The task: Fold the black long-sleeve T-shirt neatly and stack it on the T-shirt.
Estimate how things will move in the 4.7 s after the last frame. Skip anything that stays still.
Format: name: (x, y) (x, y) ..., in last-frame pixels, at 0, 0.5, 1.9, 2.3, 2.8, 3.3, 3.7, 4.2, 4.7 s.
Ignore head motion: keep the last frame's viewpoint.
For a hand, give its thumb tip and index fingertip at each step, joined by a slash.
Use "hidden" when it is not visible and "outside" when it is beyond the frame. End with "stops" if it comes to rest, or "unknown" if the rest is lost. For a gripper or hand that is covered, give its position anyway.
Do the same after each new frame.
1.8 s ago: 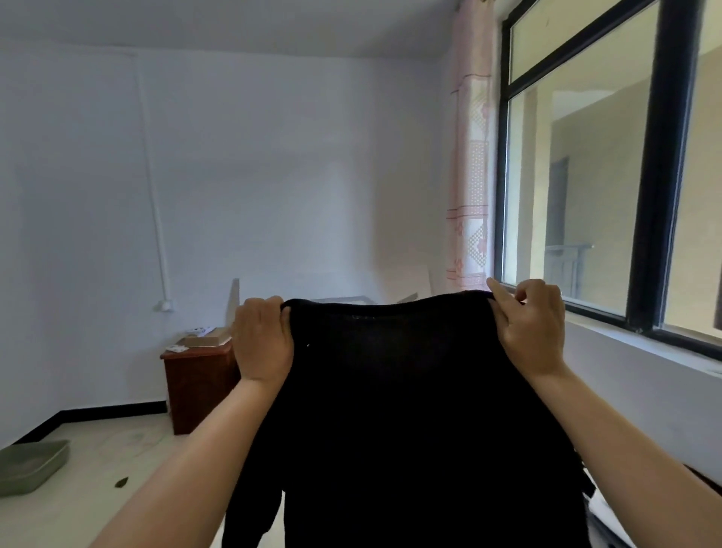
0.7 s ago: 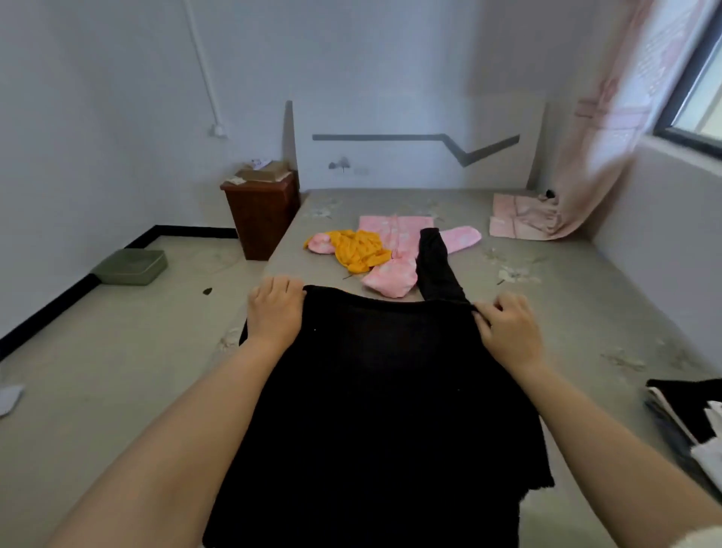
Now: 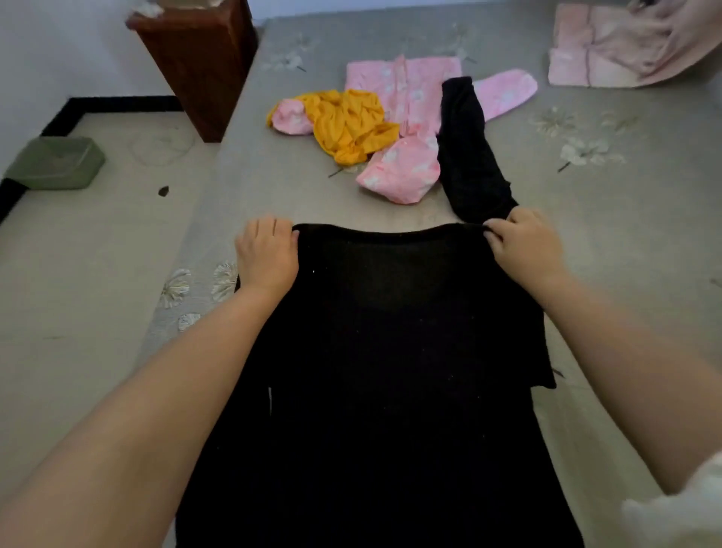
black long-sleeve T-shirt: (384, 407) (384, 417) (393, 444) (376, 497) (383, 487) (402, 465) (427, 467) (420, 472) (450, 452)
left hand: (288, 233)/(279, 234) (358, 350)/(347, 326) outside/(261, 541) outside outside (476, 489)/(456, 447) (484, 486)/(452, 436) (479, 487)/(455, 436) (515, 438)/(492, 398)
right hand: (489, 228)/(493, 223) (428, 353)/(436, 330) outside outside outside (567, 523)/(577, 509) (650, 435)/(646, 437) (564, 468)/(563, 468) (715, 451)/(703, 439)

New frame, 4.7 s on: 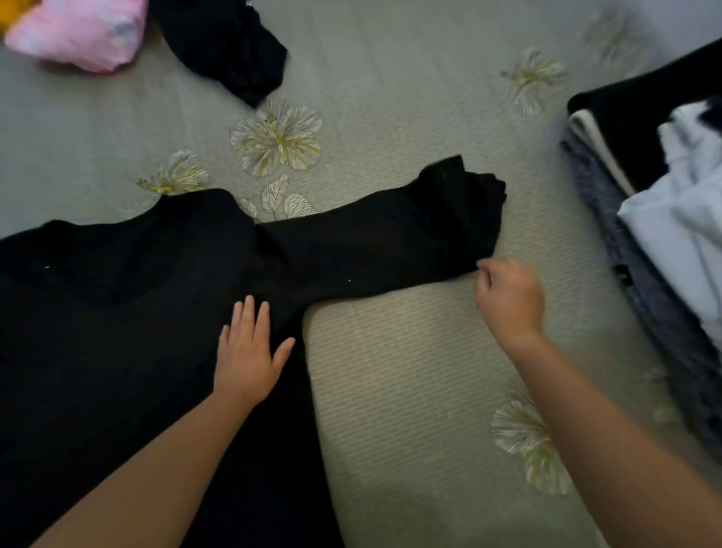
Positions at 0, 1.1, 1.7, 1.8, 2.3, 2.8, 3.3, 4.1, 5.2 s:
black long-sleeve T-shirt: (158, 390) (73, 456) (78, 454) (98, 441) (63, 425) (108, 389) (97, 383) (120, 399) (102, 414)
left hand: (288, 334)/(259, 297) (81, 404)/(59, 377) (4, 377)/outside (19, 367)/outside outside (81, 365)/(65, 334) (72, 333)/(70, 322) (83, 335)/(66, 308) (76, 345)/(60, 308)
right hand: (486, 269)/(482, 260) (80, 301)/(93, 291) (167, 385)/(158, 341) (204, 368)/(196, 327) (195, 349)/(198, 321) (243, 230)/(248, 212) (263, 198)/(254, 210) (279, 334)/(272, 289) (122, 368)/(140, 324)

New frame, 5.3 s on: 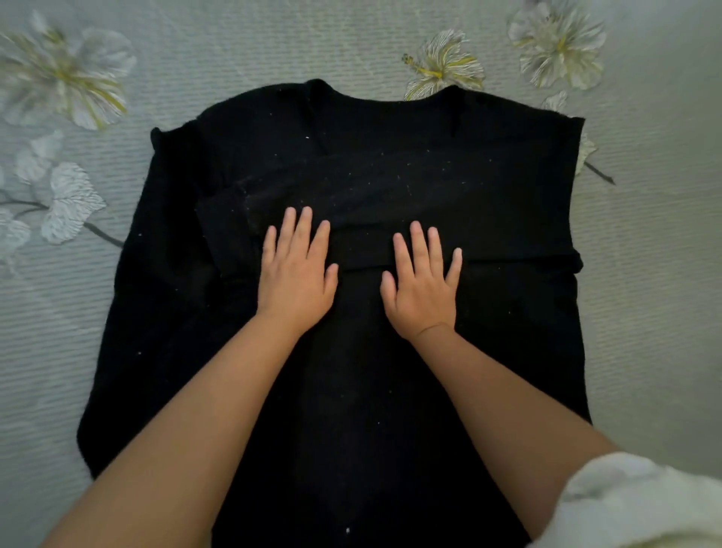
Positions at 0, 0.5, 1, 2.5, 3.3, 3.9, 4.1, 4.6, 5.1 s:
black long-sleeve T-shirt: (367, 322) (374, 354) (344, 371) (438, 298) (405, 302) (401, 322) (415, 338) (416, 384) (422, 410)
left hand: (333, 256)/(320, 208) (109, 448)/(54, 431) outside (308, 201)/(307, 196) (311, 264)/(269, 216) (309, 258)/(278, 207) (358, 353)/(334, 307) outside/(348, 541) outside
right hand: (384, 271)/(398, 229) (280, 358)/(281, 312) (254, 393)/(254, 346) (521, 214)/(560, 215) (484, 216)/(494, 178) (476, 224)/(489, 188) (477, 247)/(493, 210) outside/(500, 517) (558, 545)/(528, 507)

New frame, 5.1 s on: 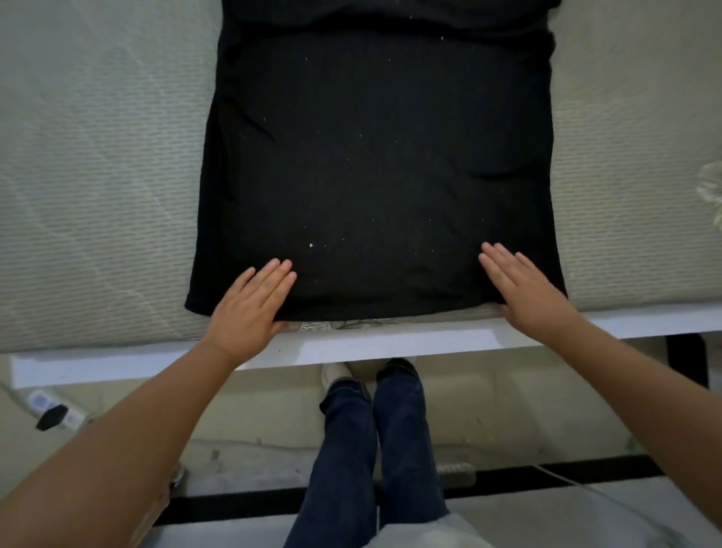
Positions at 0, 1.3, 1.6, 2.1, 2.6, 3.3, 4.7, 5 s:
black long-sleeve T-shirt: (384, 130) outside outside outside outside outside (551, 34) outside
left hand: (279, 317)/(276, 281) (196, 35)/(218, 0) outside outside outside (345, 13)/outside (564, 19)/(576, 24) outside
right hand: (505, 299)/(478, 251) (614, 85)/(616, 30) outside outside (436, 21)/(433, 22) (481, 17)/outside (572, 141)/(567, 142) outside

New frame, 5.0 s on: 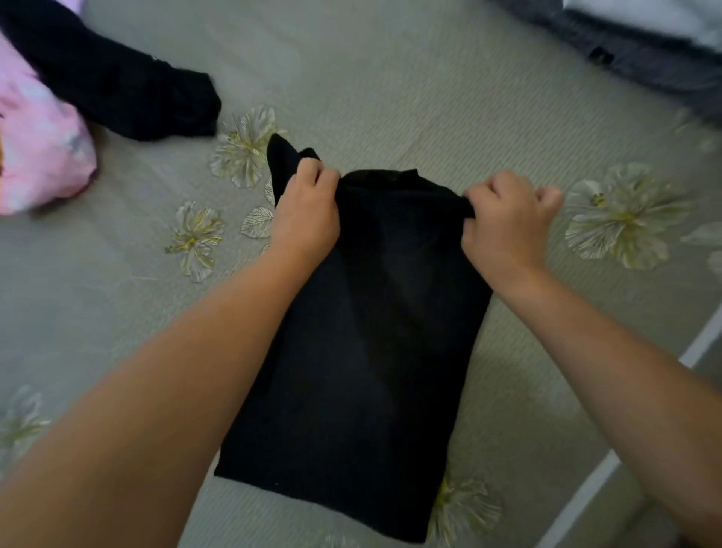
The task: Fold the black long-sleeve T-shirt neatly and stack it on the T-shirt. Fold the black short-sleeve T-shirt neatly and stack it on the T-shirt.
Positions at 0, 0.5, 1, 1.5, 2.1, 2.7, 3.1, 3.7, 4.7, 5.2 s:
black long-sleeve T-shirt: (361, 350) (353, 382) (357, 366) (354, 359) (458, 227) outside outside outside stops
left hand: (320, 192)/(325, 179) (253, 472)/(256, 461) (295, 490)/(291, 440) (277, 454)/(286, 417) (403, 259)/(413, 218) unknown
right hand: (495, 221)/(479, 214) (409, 493)/(383, 471) outside/(362, 472) (409, 506)/(377, 452) (672, 248)/(637, 170) unknown

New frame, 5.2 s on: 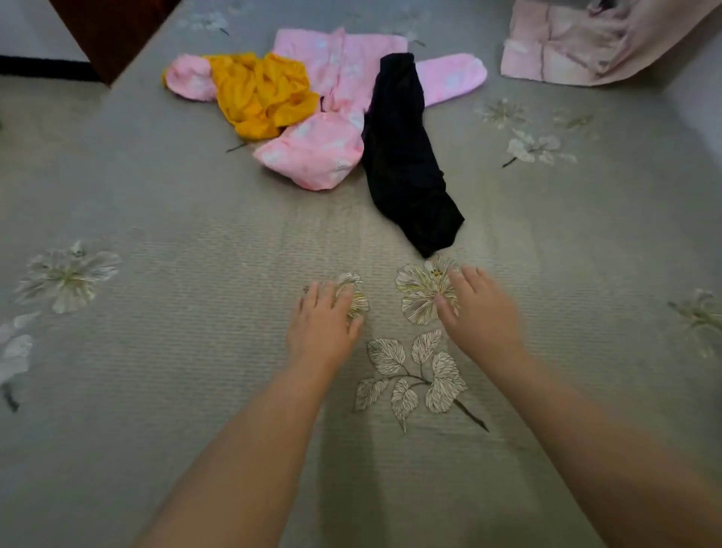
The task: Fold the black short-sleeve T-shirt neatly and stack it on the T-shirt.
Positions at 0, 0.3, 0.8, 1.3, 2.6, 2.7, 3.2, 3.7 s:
black short-sleeve T-shirt with white lettering: (404, 158) (404, 158) (401, 227) (408, 265) outside outside outside outside
left hand: (359, 308)/(348, 275) (365, 304)/(353, 279) (365, 305)/(348, 275) (380, 316)/(377, 307) outside outside outside outside
right hand: (435, 296)/(451, 268) (403, 272)/(416, 245) (430, 334)/(424, 335) (421, 390)/(422, 381) outside outside outside outside

